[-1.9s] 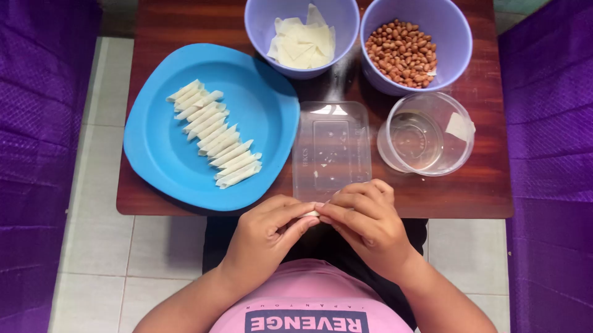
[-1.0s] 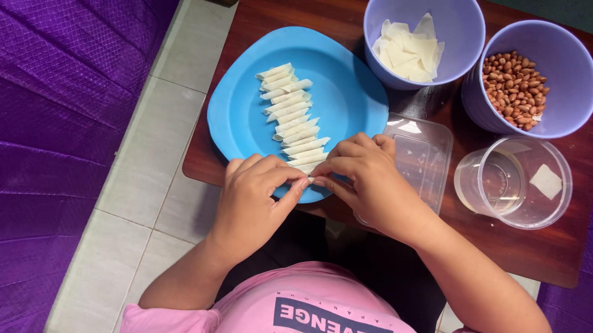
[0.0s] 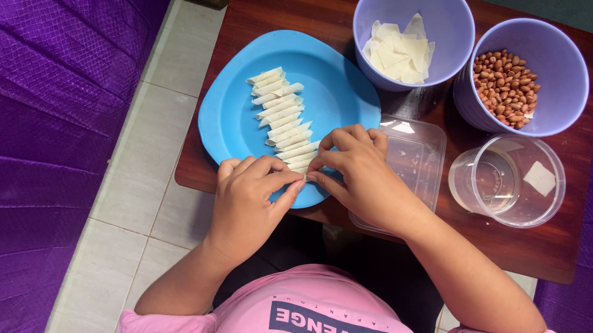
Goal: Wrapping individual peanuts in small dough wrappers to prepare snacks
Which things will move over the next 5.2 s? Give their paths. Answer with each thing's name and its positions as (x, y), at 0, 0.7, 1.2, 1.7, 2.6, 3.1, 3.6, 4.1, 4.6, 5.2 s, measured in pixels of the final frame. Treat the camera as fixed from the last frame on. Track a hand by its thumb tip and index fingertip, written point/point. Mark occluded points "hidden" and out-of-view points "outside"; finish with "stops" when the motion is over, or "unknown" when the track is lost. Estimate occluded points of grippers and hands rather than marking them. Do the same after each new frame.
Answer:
small white dough wrapper: hidden hidden hidden (397, 64) (420, 37) (425, 156) (420, 214) (416, 220) (415, 229) (421, 211)
left hand: (300, 181)/(300, 181) (310, 185)/(309, 174) (372, 38)/(388, 29) (375, 47)/(371, 59) (423, 48)/(413, 50) (413, 170)/(410, 163) (405, 234)/(417, 206) (413, 231)/(420, 200) (413, 233)/(421, 203) (409, 207)/(427, 190)
right hand: (308, 177)/(311, 176) (332, 181)/(329, 174) (454, 58)/(448, 40) (389, 78)/(400, 64) (415, 49)/(413, 46) (432, 175)/(445, 157) (413, 238)/(423, 215) (426, 233)/(420, 224) (425, 235)/(418, 220) (424, 221)/(425, 200)

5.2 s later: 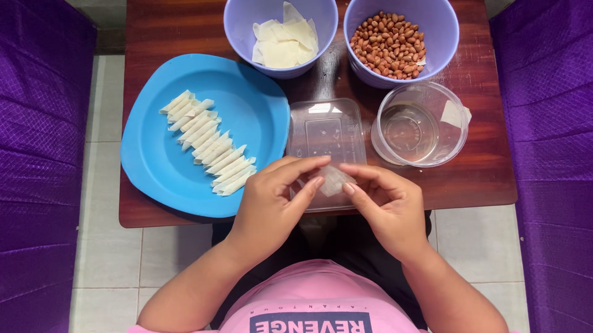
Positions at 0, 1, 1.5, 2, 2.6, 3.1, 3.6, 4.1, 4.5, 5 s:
small white dough wrapper: (334, 180) (330, 165) stops
left hand: (320, 180)/(329, 160) (319, 194)/(319, 157) (336, 212)/(324, 163) (328, 214)/(316, 167) (330, 200)/(334, 160) (368, 24)/(373, 38) (377, 23)/(374, 39) (377, 28)/(373, 41) (376, 21)/(374, 31) (371, 152)/(381, 124)
right hand: (346, 188)/(343, 169) (336, 184)/(336, 167) (337, 182)/(337, 169) (333, 182)/(335, 169) (353, 188)/(353, 168) (412, 27)/(406, 17) (400, 45)/(410, 45) (409, 43)/(414, 44) (389, 40)/(400, 39) (387, 164)/(392, 147)

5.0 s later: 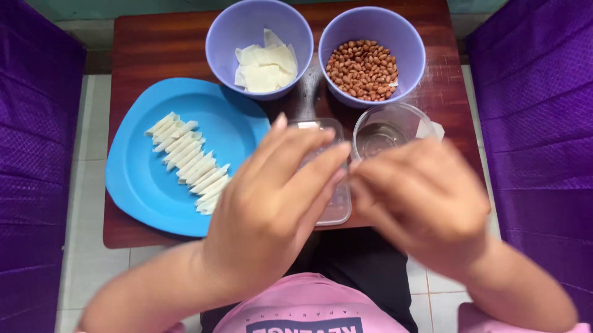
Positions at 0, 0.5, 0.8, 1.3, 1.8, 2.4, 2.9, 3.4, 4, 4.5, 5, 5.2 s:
left hand: (336, 175)/(344, 149) (301, 200)/(303, 169) (303, 199)/(305, 171) (303, 202)/(306, 176) (303, 204)/(309, 174) (298, 200)/(307, 174) (298, 201)/(306, 176) (300, 205)/(306, 181) (299, 200)/(306, 177) (300, 207)/(300, 204) (302, 203)/(301, 196) (302, 202)/(301, 195)
right hand: (354, 184)/(358, 168) (311, 189)/(310, 185) (309, 193)/(309, 190) (309, 195)/(307, 188) (309, 198)/(307, 188) (310, 194)/(307, 188) (310, 200)/(303, 194) (306, 198)/(308, 193) (307, 199)/(306, 191) (309, 194)/(307, 192) (310, 194)/(309, 192) (310, 193)/(307, 183)

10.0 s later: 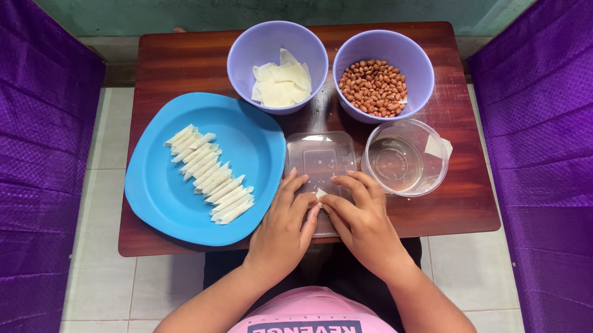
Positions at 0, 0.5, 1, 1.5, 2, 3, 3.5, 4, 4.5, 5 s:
small white dough wrapper: (321, 196) (319, 200) (320, 199) (318, 200) (318, 202) (326, 205) (325, 209) (320, 213) (327, 209) (327, 210)
right hand: (328, 207)/(324, 199) (324, 210)/(324, 202) (323, 209)/(325, 202) (325, 206)/(324, 196) (324, 205)/(324, 196) (379, 189)/(393, 194) (337, 218)/(331, 204) (334, 217)/(324, 200) (390, 195)/(395, 192) (386, 191)/(408, 193)

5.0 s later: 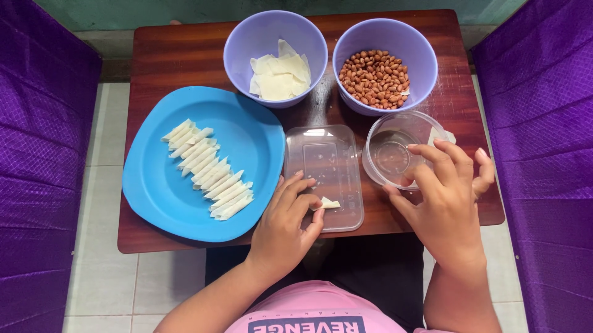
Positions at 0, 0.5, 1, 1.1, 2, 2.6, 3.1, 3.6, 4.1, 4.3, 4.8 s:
small white dough wrapper: (327, 204) (323, 206) (323, 207) (323, 206) (322, 203) (325, 208) (318, 222) (322, 217) (275, 226) (248, 228) (218, 199)
left hand: (320, 209)/(318, 207) (319, 209)/(318, 208) (318, 209)/(317, 208) (319, 209)/(317, 208) (319, 205)/(320, 198) (322, 212)/(325, 200) (327, 223)/(331, 225) (321, 227)/(320, 207) (276, 230)/(272, 222) (248, 230)/(247, 223) (217, 203)/(216, 196)
right hand: (387, 185)/(410, 187) (335, 210)/(327, 200) (333, 210)/(327, 202) (333, 211)/(327, 202) (328, 212)/(326, 198) (335, 209)/(331, 203) (335, 231)/(330, 218) (326, 221)/(323, 213) (286, 229)/(281, 219) (259, 232)/(251, 222) (225, 200)/(220, 197)

